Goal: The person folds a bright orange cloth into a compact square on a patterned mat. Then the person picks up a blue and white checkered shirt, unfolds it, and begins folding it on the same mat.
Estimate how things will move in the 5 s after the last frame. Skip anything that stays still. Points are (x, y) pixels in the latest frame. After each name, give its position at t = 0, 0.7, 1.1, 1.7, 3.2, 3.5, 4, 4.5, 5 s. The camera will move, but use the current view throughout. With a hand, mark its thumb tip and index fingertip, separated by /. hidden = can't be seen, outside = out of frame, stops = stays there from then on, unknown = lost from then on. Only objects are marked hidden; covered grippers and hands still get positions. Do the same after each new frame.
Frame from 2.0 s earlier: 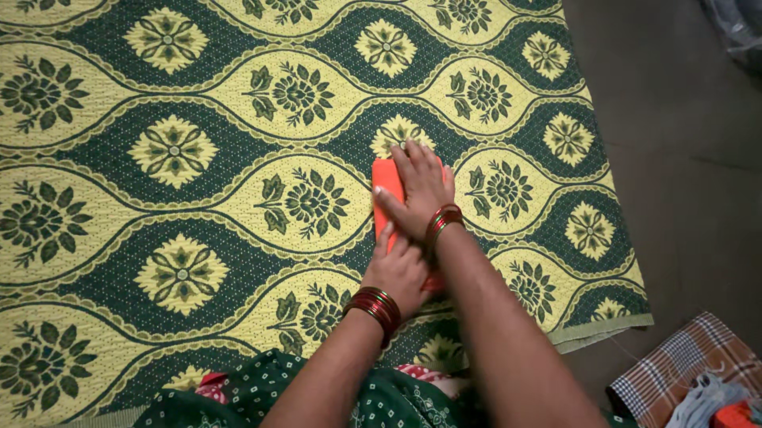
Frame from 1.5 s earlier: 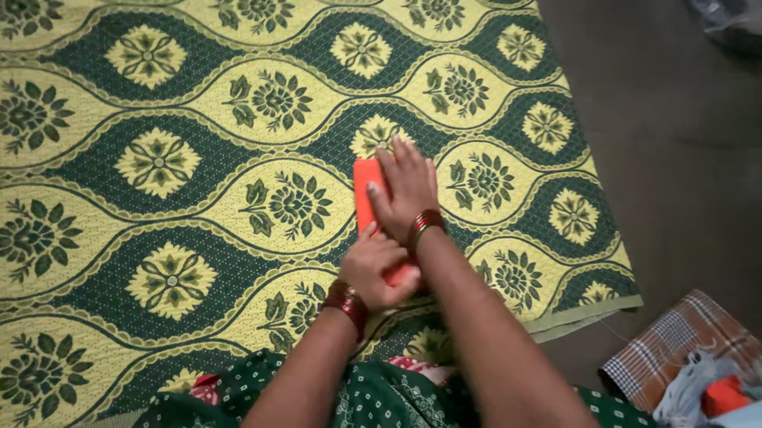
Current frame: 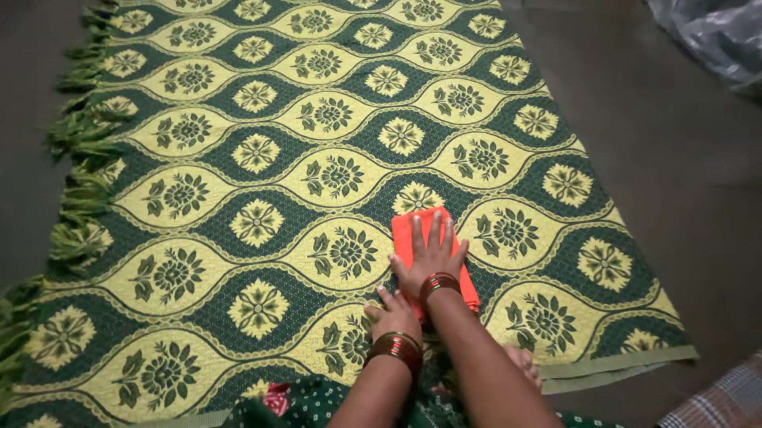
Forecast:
bright orange cloth: (433, 262) (433, 262) (433, 262) (444, 267) (436, 288) (434, 289) (433, 289) (436, 293) (430, 293)
left hand: (410, 316)/(395, 289) (408, 334)/(396, 302) (414, 350)/(397, 317) (407, 350)/(397, 314) (405, 381)/(393, 317) (404, 362)/(390, 323) (388, 304)/(367, 271) (378, 284)/(374, 270) (384, 286)/(375, 272)
right hand: (392, 257)/(419, 216) (405, 298)/(427, 254) (402, 328)/(428, 275) (453, 281)/(448, 251) (412, 294)/(424, 264) (416, 287)/(436, 254) (407, 287)/(428, 251) (379, 291)/(378, 259) (444, 249)/(448, 223)

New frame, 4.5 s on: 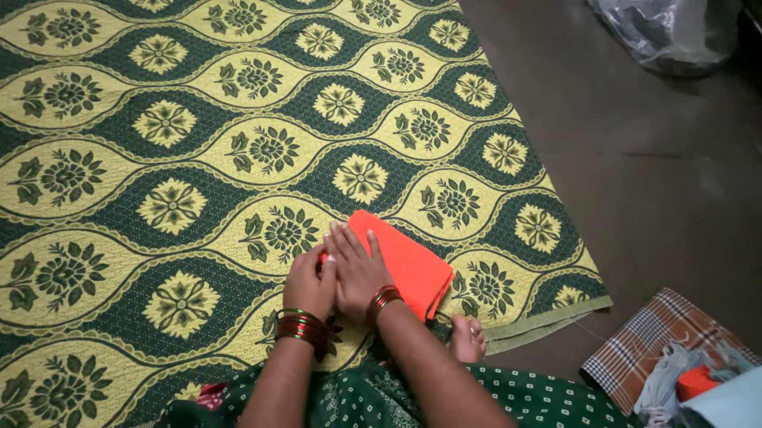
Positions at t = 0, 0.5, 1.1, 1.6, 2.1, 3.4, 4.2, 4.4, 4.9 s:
right hand: (333, 266)/(329, 233) (397, 218)/(401, 193) (351, 255)/(364, 215) (340, 281)/(336, 236) (342, 275)/(332, 227) (361, 250)/(354, 225) (352, 256)/(343, 231) stops

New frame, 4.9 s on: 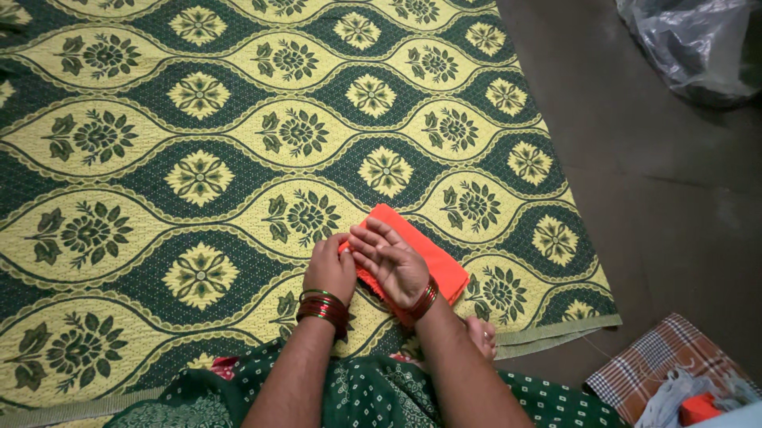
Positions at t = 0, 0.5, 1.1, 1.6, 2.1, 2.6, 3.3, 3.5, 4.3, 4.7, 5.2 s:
bright orange cloth: (404, 262) (405, 262) (406, 263) (404, 263) (404, 262) (404, 262) (404, 263) (404, 261) (388, 289) (364, 333) (558, 320)
left hand: (346, 250)/(345, 237) (347, 251)/(345, 238) (347, 251)/(346, 239) (347, 250)/(346, 238) (347, 249)/(347, 239) (351, 243)/(347, 238) (359, 251)/(346, 240) (358, 250)/(345, 240) (343, 269)/(328, 268) (320, 304)/(302, 296) (307, 309)/(308, 293)
right hand: (378, 243)/(368, 222) (381, 239)/(369, 219) (383, 236)/(369, 219) (384, 236)/(370, 218) (383, 234)/(370, 218) (383, 236)/(370, 224) (384, 237)/(371, 225) (383, 236)/(370, 225) (367, 322)/(369, 269) (396, 353)/(388, 309) (554, 337)/(555, 289)

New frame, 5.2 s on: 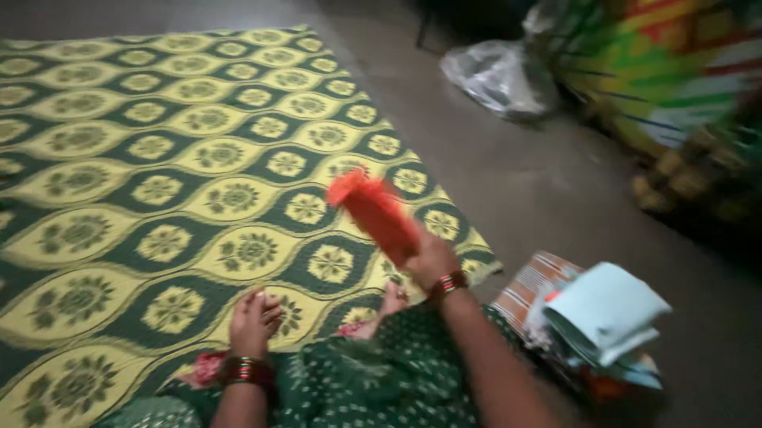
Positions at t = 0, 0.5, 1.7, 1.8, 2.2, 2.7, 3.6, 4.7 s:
bright orange cloth: (379, 218) (650, 269) (560, 274) stops
blue and white checkered shirt: outside outside outside outside outside outside (181, 233) (205, 248)
left hand: (259, 296)/(259, 288) (288, 300)/(286, 292) (263, 269)/(260, 263) (231, 256)/(225, 248) outside outside (326, 261)/(323, 236) (331, 298)/(336, 286)
right hand: (413, 255)/(408, 226) (644, 283)/(647, 270) (414, 259)/(419, 229) (373, 267)/(373, 239) (357, 299)/(353, 286) (360, 298)/(356, 272) (353, 302)/(350, 271) (350, 274)/(358, 240)

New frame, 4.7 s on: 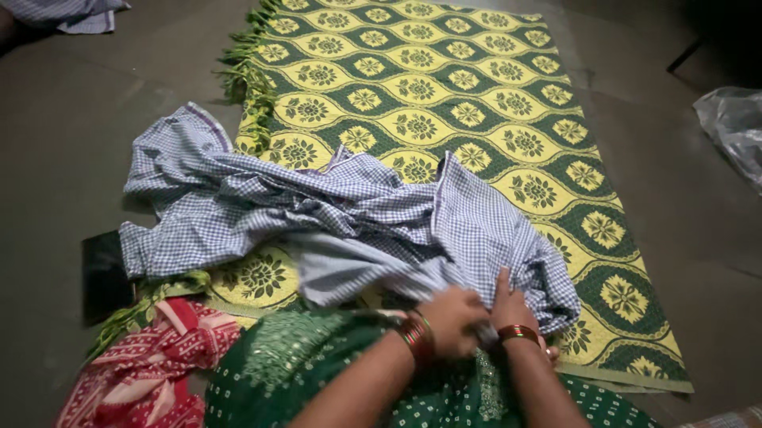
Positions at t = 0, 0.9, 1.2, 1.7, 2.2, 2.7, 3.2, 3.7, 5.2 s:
blue and white checkered shirt: (363, 226) (401, 231) (414, 233) (408, 238) (408, 236) (553, 266) (483, 264) (489, 279) (517, 279)
left hand: (472, 338)/(482, 327) (346, 254)/(331, 217) (241, 256)/(192, 218) (315, 174)/(310, 158) (335, 204)/(332, 198) (449, 261)/(460, 252) (383, 290)/(385, 280) (423, 320)/(432, 315) (418, 295)/(429, 279)
right hand: (485, 307)/(505, 274) (568, 263)/(571, 246) (450, 301)/(449, 262) (469, 299)/(465, 290) (460, 306)/(463, 289) (476, 314)/(483, 288) (488, 330)/(514, 287) (454, 353)/(447, 319) (462, 346)/(453, 333)

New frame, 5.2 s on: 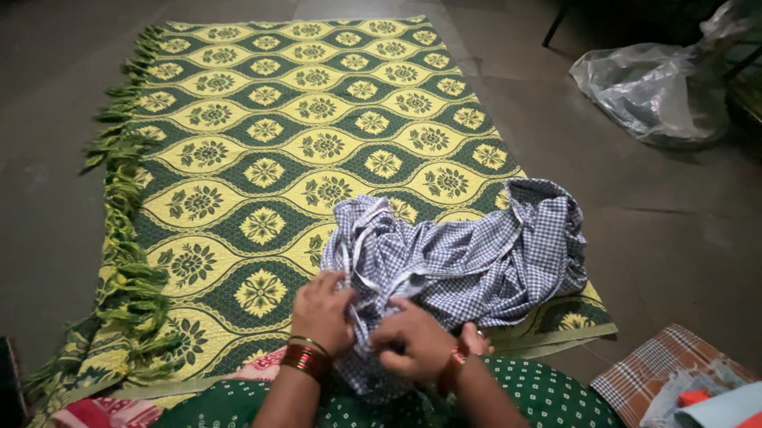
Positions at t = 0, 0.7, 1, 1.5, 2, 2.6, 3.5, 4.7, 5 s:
blue and white checkered shirt: (446, 267) (381, 292) (376, 278) (386, 282) (385, 267) (392, 288) (386, 291) (388, 183) (396, 180)
left hand: (343, 314)/(350, 294) (286, 323)/(273, 311) (275, 273)/(270, 265) (319, 253)/(313, 253) (345, 291)/(343, 275) (273, 277)/(255, 256) (281, 254)/(282, 254) (290, 254)/(289, 248) (314, 257)/(315, 234)
right hand: (387, 356)/(377, 345) (451, 312)/(438, 289) (493, 258)/(478, 244) (479, 258)/(491, 229) (389, 268)/(376, 253) (485, 269)/(542, 235) (473, 243)/(488, 239) (339, 302)/(341, 270) (336, 285)/(341, 271)

